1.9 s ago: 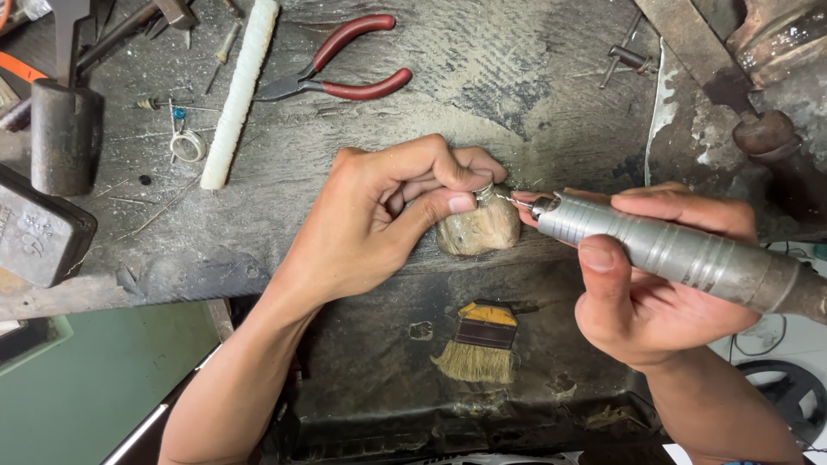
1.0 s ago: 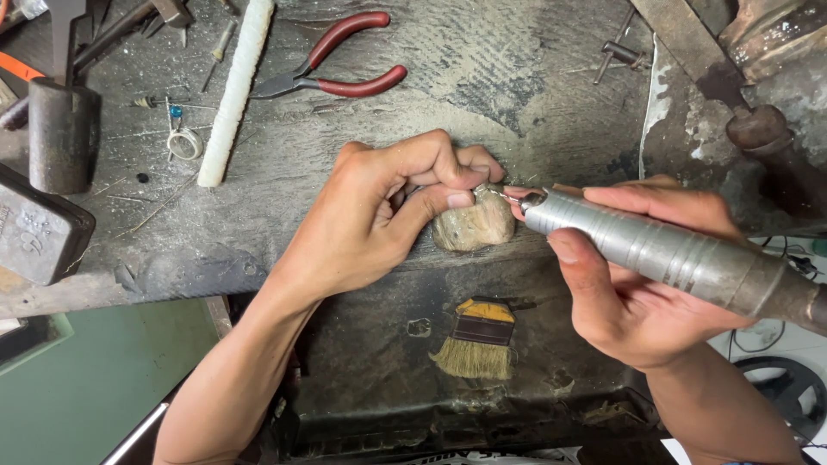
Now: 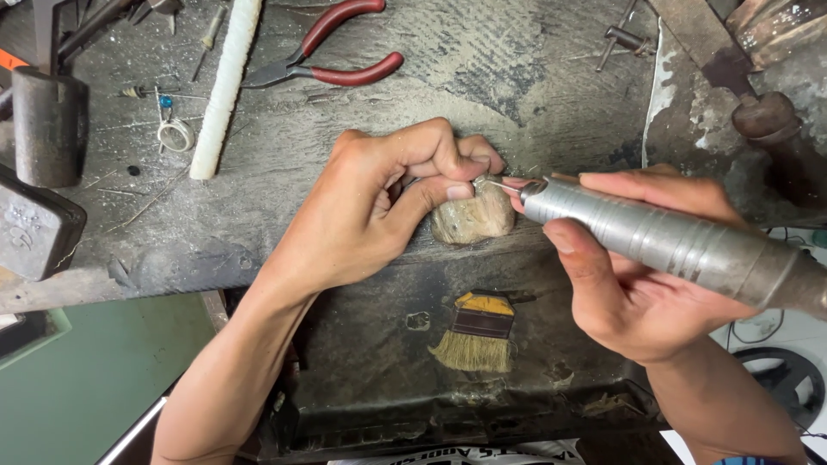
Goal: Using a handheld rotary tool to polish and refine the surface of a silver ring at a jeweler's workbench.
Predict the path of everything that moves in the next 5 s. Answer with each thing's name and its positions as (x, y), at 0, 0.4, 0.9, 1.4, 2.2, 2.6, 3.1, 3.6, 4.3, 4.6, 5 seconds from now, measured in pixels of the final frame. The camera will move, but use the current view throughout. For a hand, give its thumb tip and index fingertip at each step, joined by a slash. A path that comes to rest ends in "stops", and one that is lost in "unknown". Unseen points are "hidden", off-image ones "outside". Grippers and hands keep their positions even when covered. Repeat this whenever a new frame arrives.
silver rotary tool handpiece: (659, 238) (656, 238) (663, 250) (657, 251) (629, 278) (635, 272) (674, 240) (695, 128) outside outside (721, 217)
silver ring: (481, 182) (480, 182) (481, 179) (477, 168) (476, 182) (477, 182) (473, 171) (466, 178) (445, 189) (452, 181) (468, 170)
left hand: (470, 183)/(454, 190) (470, 181)/(454, 189) (470, 176)/(461, 186) (469, 170)/(455, 175) (465, 176)/(438, 191) (465, 177)/(446, 189) (464, 168)/(461, 172) (458, 181)/(455, 176) (435, 191)/(427, 189) (449, 188)/(459, 163) (457, 173)/(474, 160)
right hand: (557, 216)/(617, 179) (554, 220)/(626, 178) (569, 233)/(636, 194) (574, 237)/(624, 193) (530, 250)/(576, 207) (534, 248)/(588, 197) (586, 228)/(642, 185) (619, 125)/(640, 74) outside outside (632, 206)/(707, 160)

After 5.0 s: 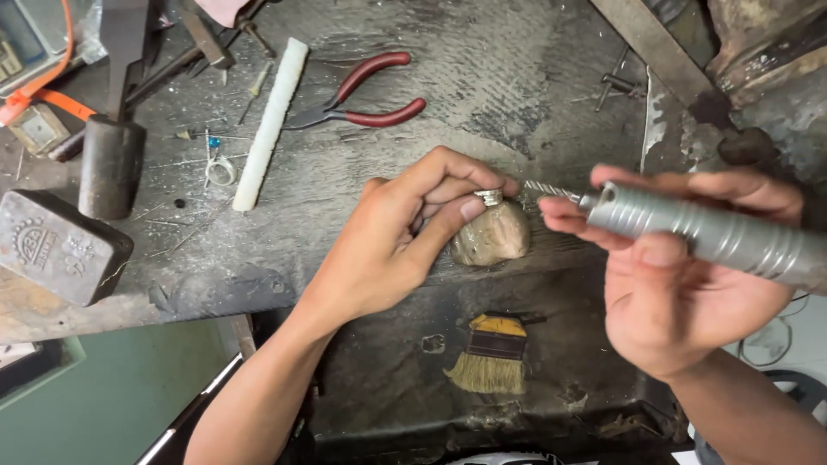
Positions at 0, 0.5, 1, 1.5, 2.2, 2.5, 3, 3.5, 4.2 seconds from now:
silver rotary tool handpiece: (717, 235) (671, 255) (658, 261) (646, 285) (647, 271) (657, 276) stops
silver ring: (490, 198) (495, 201) (499, 205) (496, 207) (498, 208) (502, 207) (499, 203) (500, 206) (500, 211)
left hand: (480, 201)/(495, 189) (487, 209)/(501, 193) (495, 210)/(476, 214) (490, 206)/(474, 214) (490, 208)/(471, 215) (494, 209)/(481, 214) (493, 203)/(468, 213) (493, 207)/(479, 211) (492, 208)/(471, 215)
right hand: (639, 228)/(701, 187) (600, 242)/(638, 213) (572, 247)/(629, 215) (541, 262)/(582, 216) (536, 262)/(585, 210) (547, 262)/(585, 217) (552, 261)/(586, 215) (543, 269)/(568, 224) (531, 253)/(572, 207)

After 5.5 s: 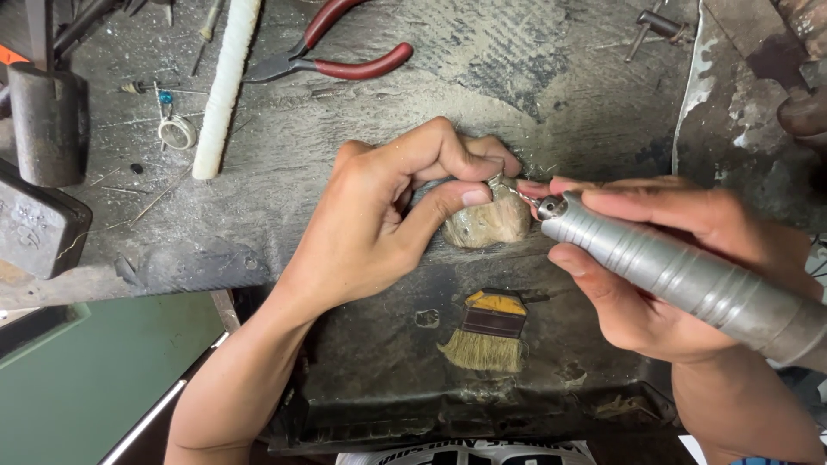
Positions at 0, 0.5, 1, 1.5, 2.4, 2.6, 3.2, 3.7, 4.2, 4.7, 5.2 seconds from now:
silver rotary tool handpiece: (680, 273) (670, 283) (716, 279) (733, 242) (720, 236) (717, 235) (707, 235) (701, 249) (703, 255) (686, 248) (686, 241)
silver ring: (495, 183) (497, 185) (490, 175) (481, 170) (469, 151) (469, 151) (462, 153) (389, 182) stops
white wax stick: (226, 81) (226, 81) (226, 81) (226, 81) (226, 81) (226, 81) (226, 81) (226, 81) (226, 81) (226, 81) (231, 59)
left hand: (490, 186)/(470, 191) (490, 186)/(467, 197) (489, 185)/(472, 189) (484, 185)/(503, 142) (460, 155)/(472, 131) (459, 150)/(470, 125) (464, 178)/(479, 139) (396, 227)/(396, 196) (462, 360)/(491, 339) (435, 375)/(473, 337) (216, 101)/(172, 62)
right hand: (549, 248)/(607, 189) (520, 242)/(580, 196) (572, 235)/(623, 187) (628, 229)/(670, 178) (623, 216)/(660, 167) (625, 222)/(666, 169) (605, 232)/(635, 169) (598, 232)/(627, 187) (598, 242)/(627, 197) (586, 232)/(617, 188) (587, 233)/(616, 182)

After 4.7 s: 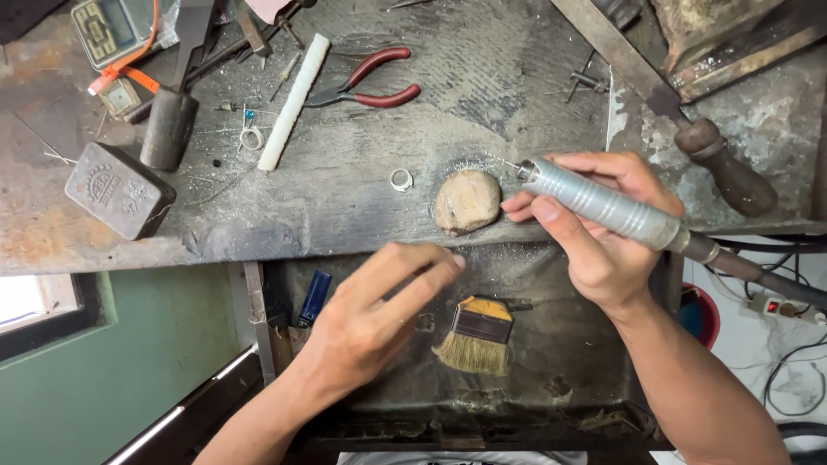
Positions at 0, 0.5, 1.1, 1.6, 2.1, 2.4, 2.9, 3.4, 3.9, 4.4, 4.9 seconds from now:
silver rotary tool handpiece: (602, 205) (602, 201) (582, 232) (577, 235) (643, 216) (673, 193) (644, 185) (614, 200) (602, 215) stops
silver ring: (402, 180) (402, 180) (402, 180) (402, 180) (442, 177) (466, 175) (471, 178) (473, 180) stops
white wax stick: (293, 102) (300, 92) (446, 177) (456, 193) (299, 99) stops
left hand: (425, 286)/(454, 266) (292, 109)/(272, 81) (429, 187)/(439, 166) (439, 203)/(449, 184) (401, 184)/(423, 163) (458, 175)/(476, 134) (462, 173)/(477, 161) (466, 175)/(468, 173) (463, 174)/(460, 174) (466, 168)/(447, 180) (466, 167)/(445, 179)
right hand: (536, 198)/(554, 166) (538, 201)/(555, 164) (521, 235)/(539, 199) (516, 235)/(536, 201) (580, 212)/(642, 161) (618, 197)/(692, 144) (605, 194)/(618, 158) (560, 197)/(588, 173) (549, 210)/(592, 183) stops

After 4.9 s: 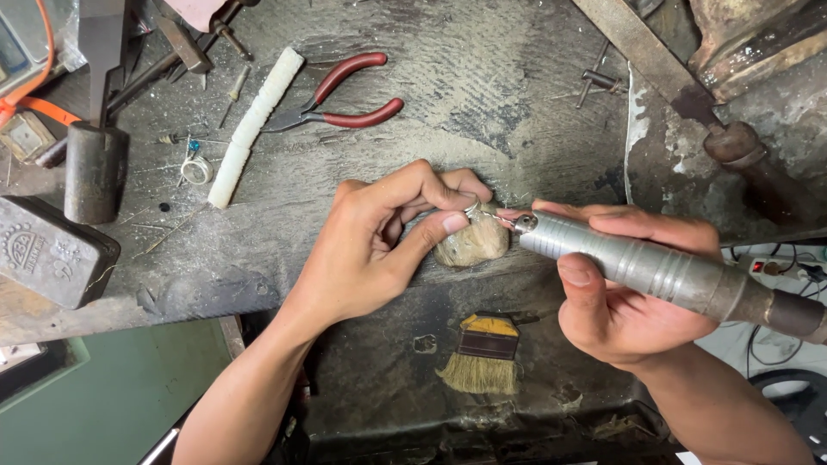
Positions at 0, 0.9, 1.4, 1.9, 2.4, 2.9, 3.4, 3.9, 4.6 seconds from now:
silver rotary tool handpiece: (631, 262) (630, 264) (631, 265) (635, 264) (633, 266) (628, 272) (686, 244) (675, 246) (634, 265)
left hand: (466, 211)/(441, 227) (466, 212)/(441, 225) (461, 213)/(439, 224) (462, 212)/(448, 224) (463, 215)/(451, 221) (466, 212)/(438, 230) (459, 205)/(461, 207) (457, 202)/(462, 200) (465, 213)/(456, 218)
right hand: (568, 252)/(613, 221) (553, 251)/(612, 218) (545, 251)/(620, 215) (543, 252)/(606, 212) (537, 249)/(596, 209) (528, 257)/(578, 214) (628, 235)/(652, 199) (613, 237)/(637, 209) (560, 254)/(617, 215)

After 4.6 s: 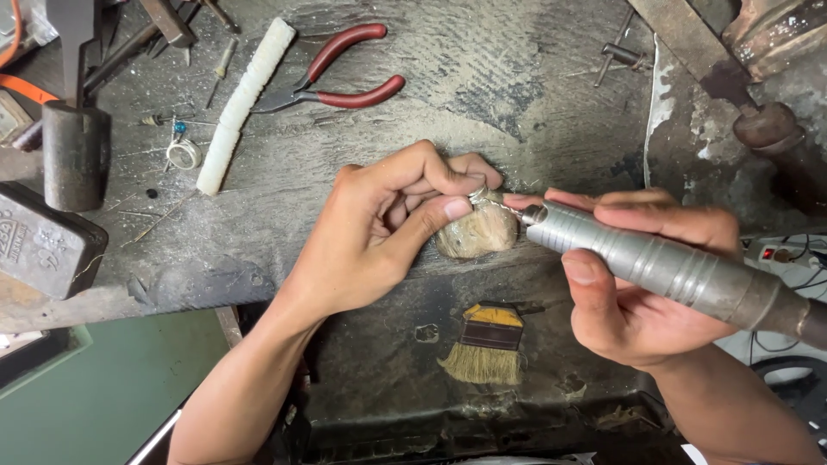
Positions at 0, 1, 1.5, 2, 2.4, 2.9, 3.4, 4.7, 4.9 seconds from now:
silver rotary tool handpiece: (653, 264) (637, 274) (660, 271) (636, 290) (636, 285) (635, 275) (657, 272) (644, 273) (635, 282)
left hand: (469, 205)/(460, 210) (467, 207)/(443, 216) (467, 199)/(441, 215) (464, 202)/(437, 211) (465, 205)/(445, 214) (469, 207)/(445, 215) (464, 202)/(458, 207) (472, 206)/(442, 217) (472, 204)/(443, 219)
right hand: (572, 250)/(636, 208) (529, 247)/(574, 206) (567, 253)/(613, 208) (530, 261)/(573, 221) (527, 255)/(575, 209) (521, 256)/(554, 208) (557, 253)/(603, 208) (526, 246)/(569, 202) (524, 251)/(569, 202)

